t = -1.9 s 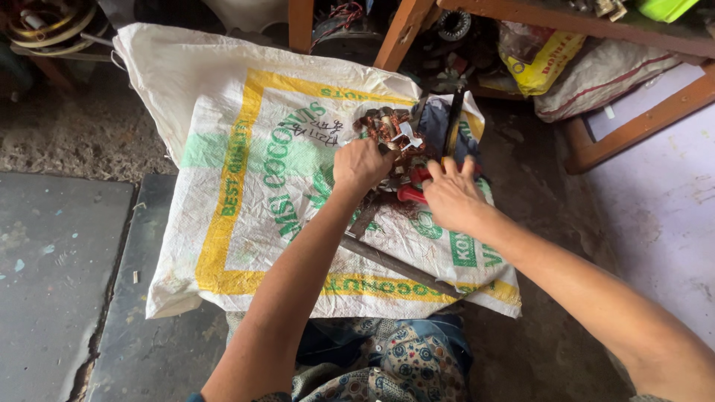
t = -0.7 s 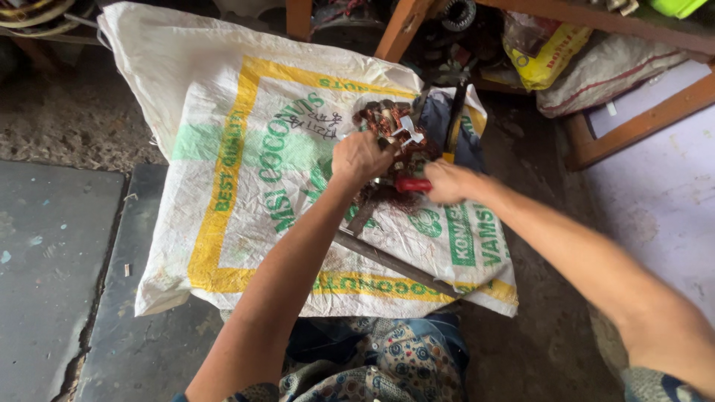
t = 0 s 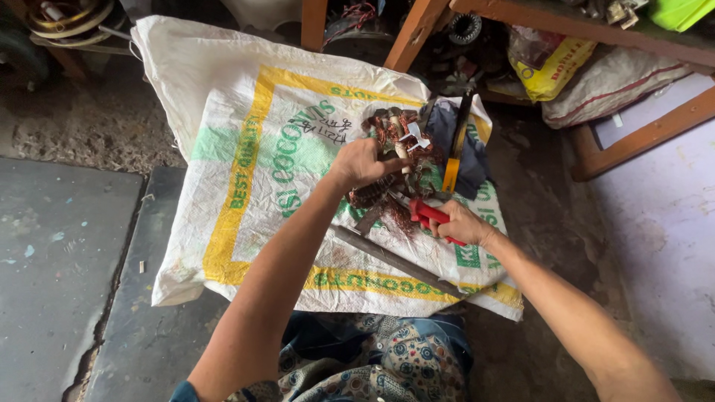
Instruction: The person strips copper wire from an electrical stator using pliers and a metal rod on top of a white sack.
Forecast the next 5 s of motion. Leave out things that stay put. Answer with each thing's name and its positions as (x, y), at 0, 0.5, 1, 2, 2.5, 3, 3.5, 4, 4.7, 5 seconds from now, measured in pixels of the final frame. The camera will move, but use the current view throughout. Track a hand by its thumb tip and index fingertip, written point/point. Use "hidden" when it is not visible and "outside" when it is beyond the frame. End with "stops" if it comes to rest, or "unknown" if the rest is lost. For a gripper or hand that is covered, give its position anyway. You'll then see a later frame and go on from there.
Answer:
red-handled pliers: (422, 211) (430, 201) (418, 188) (410, 191) (414, 200) (425, 216) (386, 238) (422, 192) (420, 192) (431, 206)
left hand: (405, 161)/(372, 174) (389, 148)/(360, 159) (400, 151)/(369, 167) (409, 154)/(378, 169) (413, 162)/(377, 174) (408, 168)/(376, 174) (389, 154)/(377, 161) (406, 157)/(375, 167) (410, 161)/(375, 168) (407, 164)/(377, 172)
right hand: (432, 234)/(422, 230) (453, 222)/(446, 217) (452, 206)/(446, 199) (413, 208)/(427, 199) (445, 216)/(440, 212) (436, 235)/(442, 239) (394, 254)/(394, 246) (455, 203)/(451, 198) (450, 205)/(446, 204) (445, 229)/(442, 229)

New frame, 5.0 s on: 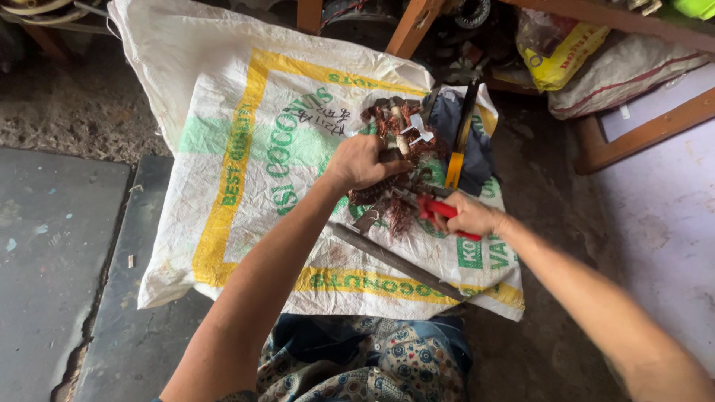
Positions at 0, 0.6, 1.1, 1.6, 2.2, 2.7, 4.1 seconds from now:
red-handled pliers: (431, 208) (426, 207) (419, 197) (427, 205) (404, 232) (421, 207) (428, 194)
round stator with copper windings: (371, 182) (374, 183) (373, 183) (367, 182) (351, 178) (367, 180) (377, 178)
left hand: (408, 164)/(375, 171) (411, 162)/(377, 172) (410, 164)/(376, 170) (403, 164)/(374, 171) (372, 141)/(378, 148) (396, 151)/(371, 164) (403, 147)/(367, 150)
right hand: (445, 232)/(442, 232) (463, 225)/(453, 218) (456, 215)/(452, 209) (439, 221)/(444, 224) (413, 240)/(394, 244) (451, 225)/(439, 217) (457, 221)/(449, 209)

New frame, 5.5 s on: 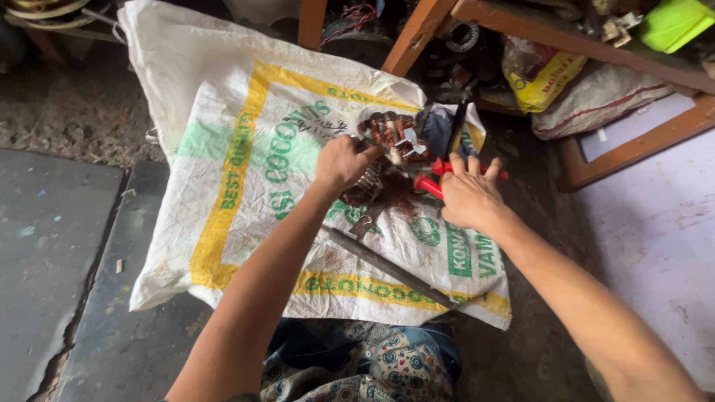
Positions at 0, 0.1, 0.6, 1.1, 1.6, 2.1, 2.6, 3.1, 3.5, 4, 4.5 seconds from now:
red-handled pliers: (430, 179) (429, 177) (417, 187) (416, 183) (419, 175) (405, 209) (424, 200) (413, 194) (409, 181) (412, 184) (409, 189)
round stator with copper windings: (361, 182) (360, 183) (365, 185) (365, 185) (364, 189) (376, 187) stops
left hand: (382, 148)/(365, 162) (381, 147)/(363, 163) (389, 153)/(358, 162) (390, 154)/(360, 163) (396, 170)/(364, 177) (402, 166)/(371, 175) (403, 160)/(369, 170) (403, 157)/(374, 167) (409, 158)/(381, 163) (403, 156)/(381, 160) (401, 156)/(377, 167)
right hand: (451, 209)/(451, 192) (448, 205)/(449, 189) (444, 194)/(448, 195) (446, 195)/(448, 195) (449, 181)/(448, 184) (436, 227)/(430, 224) (459, 228)/(449, 211) (440, 223)/(438, 206) (417, 209)/(423, 193) (429, 209)/(430, 192) (419, 202)/(432, 195)

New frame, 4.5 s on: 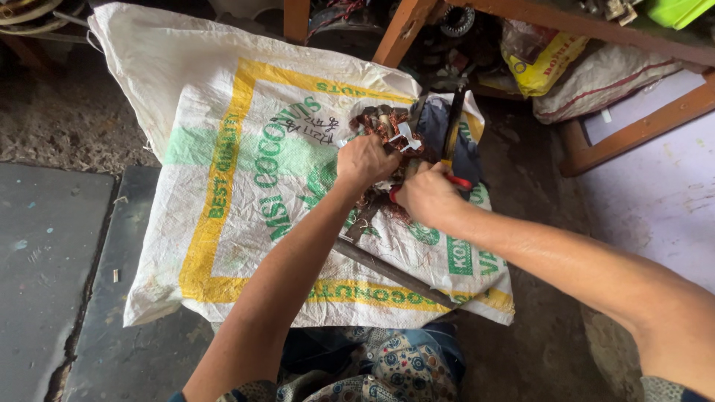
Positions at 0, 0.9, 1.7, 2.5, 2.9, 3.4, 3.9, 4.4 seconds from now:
red-handled pliers: (407, 188) (417, 213) (417, 207) (404, 195) (398, 187) (405, 187) (409, 199) (391, 200)
round stator with copper windings: (373, 183) (357, 192) (364, 184) (361, 182) (361, 182) (364, 184) stops
left hand: (397, 153)/(372, 166) (391, 162)/(377, 165) (388, 157)/(359, 161) (383, 148)/(357, 152) (392, 150)/(364, 161) (396, 150)/(367, 152) (395, 150)/(364, 158) (401, 155)/(371, 167)
right hand: (417, 201)/(430, 193) (439, 230)/(429, 217) (438, 234)/(432, 227) (428, 217)/(423, 204) (403, 208)/(410, 191) (397, 205)/(407, 190) (396, 208)/(408, 197) (412, 224)/(408, 219)

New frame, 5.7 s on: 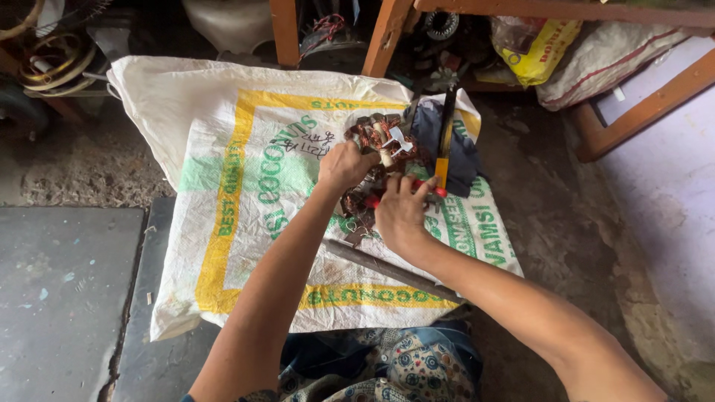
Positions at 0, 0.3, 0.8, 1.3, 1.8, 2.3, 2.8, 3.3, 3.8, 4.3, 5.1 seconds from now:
red-handled pliers: (385, 195) (394, 193) (383, 203) (376, 197) (381, 193) (419, 212) (386, 214) (390, 214) (387, 207) (390, 199) (380, 205)
round stator with copper windings: (359, 193) (359, 191) (361, 197) (354, 194) (360, 194) (351, 195) (332, 180) stops
left hand: (382, 156)/(358, 167) (382, 154)/(359, 163) (384, 160)/(361, 172) (385, 164)/(359, 174) (386, 161)/(361, 170) (364, 157)/(345, 172) (326, 153)/(331, 157) (314, 153)/(325, 156) (324, 158)/(324, 164) (326, 154)/(321, 167) (327, 149)/(321, 168)
right hand: (391, 220)/(400, 203) (389, 217)/(396, 199) (403, 221)/(402, 218) (405, 216)/(397, 215) (407, 210)/(401, 206) (418, 242)/(407, 226) (392, 246)/(401, 243) (394, 244)/(398, 227) (402, 229)/(401, 219) (396, 203)/(392, 206) (393, 236)/(391, 217)

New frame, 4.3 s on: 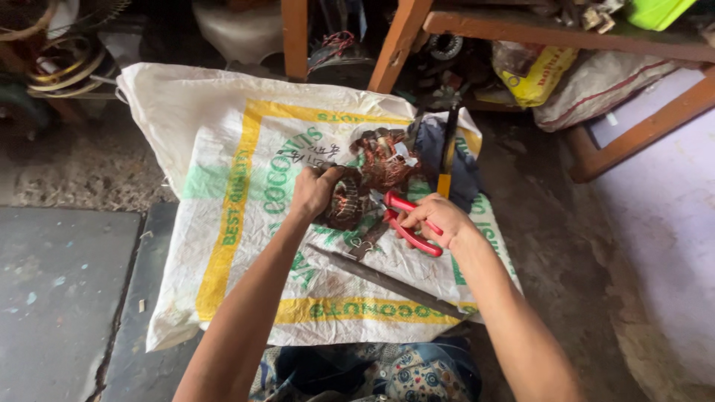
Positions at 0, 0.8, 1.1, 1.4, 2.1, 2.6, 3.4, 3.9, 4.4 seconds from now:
round stator with copper windings: (341, 199) (345, 197) (348, 196) (350, 199) (353, 199) (367, 193) (349, 201) stops
left hand: (338, 168)/(332, 180) (339, 164)/(332, 182) (340, 165)/(327, 184) (346, 169)/(334, 189) (366, 168)/(342, 191) (376, 174)/(350, 191) (354, 191)/(344, 181) (361, 180)/(346, 197) (362, 182)/(345, 200)
right hand: (406, 219)/(402, 221) (401, 251)/(400, 232) (403, 255)/(404, 239) (401, 243)/(399, 232) (409, 239)/(402, 229) (410, 225)/(422, 215) (428, 247)/(406, 239) (417, 244)/(410, 222) (423, 240)/(413, 223)

